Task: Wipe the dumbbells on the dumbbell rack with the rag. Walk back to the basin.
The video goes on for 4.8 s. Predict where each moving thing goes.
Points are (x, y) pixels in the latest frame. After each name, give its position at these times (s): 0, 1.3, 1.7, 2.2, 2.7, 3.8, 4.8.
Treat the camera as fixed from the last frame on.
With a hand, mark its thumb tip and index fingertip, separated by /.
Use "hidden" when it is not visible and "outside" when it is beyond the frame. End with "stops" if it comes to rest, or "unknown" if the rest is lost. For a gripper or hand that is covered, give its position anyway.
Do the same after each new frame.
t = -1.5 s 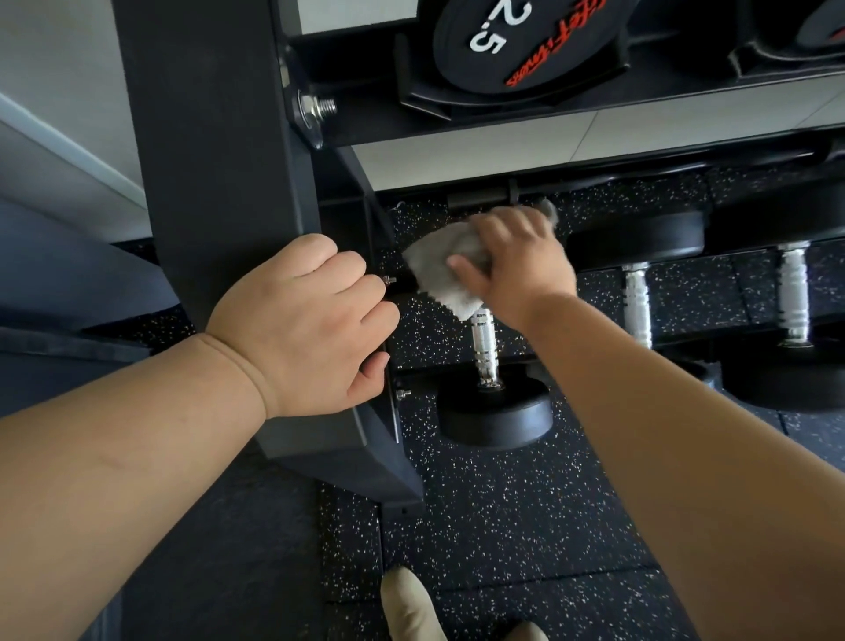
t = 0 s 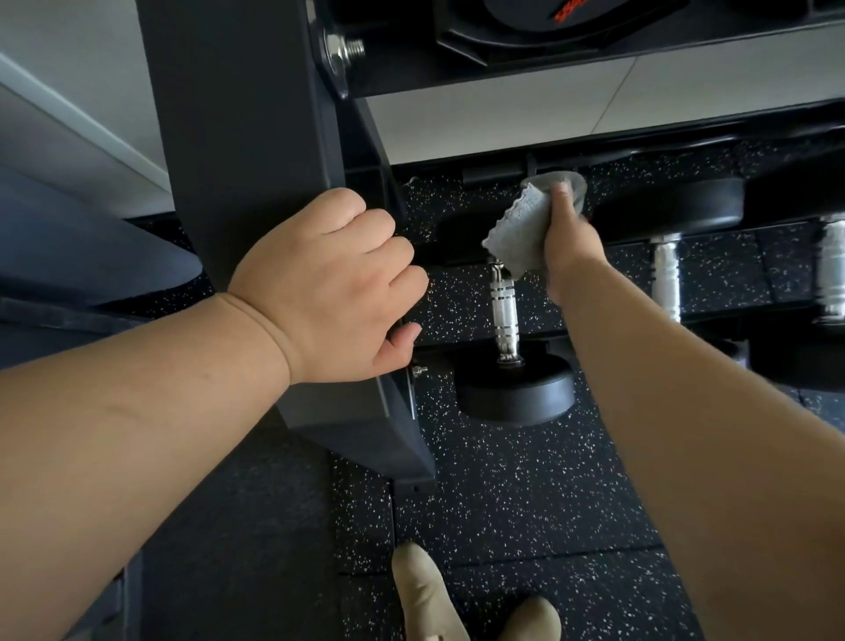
gray rag: (528, 225) (462, 346) (501, 374) (705, 525) hidden hidden hidden
left hand: (416, 295)/(372, 278) (412, 298)/(370, 279) (415, 304)/(372, 279) (531, 450)/(514, 374) unknown
right hand: (557, 180)/(543, 218) (479, 324)/(477, 339) (519, 350)/(526, 325) (742, 518)/(757, 527) unknown

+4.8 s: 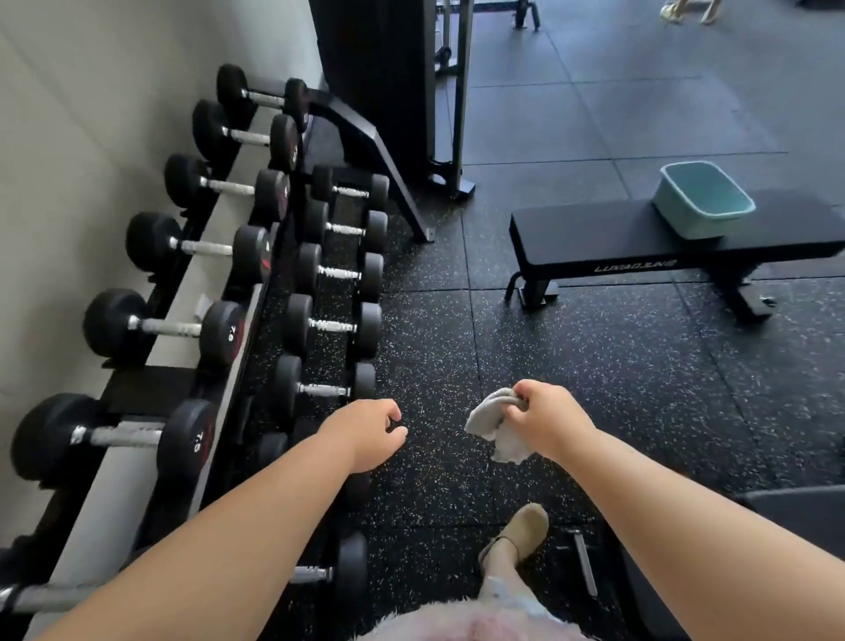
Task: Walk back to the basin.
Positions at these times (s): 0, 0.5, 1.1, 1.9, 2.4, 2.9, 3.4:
gray rag: (500, 424) (628, 319) (713, 240) outside outside outside (798, 116)
left hand: (406, 427)/(400, 419) (505, 307)/(497, 308) (595, 202)/(585, 208) (725, 200)/(714, 206) (764, 170)/(751, 178) (760, 128)/(748, 137) (740, 130)/(729, 139)
right hand: (514, 408)/(515, 415) (640, 309)/(646, 313) (731, 235)/(736, 237) outside outside outside (802, 113)/(809, 111)

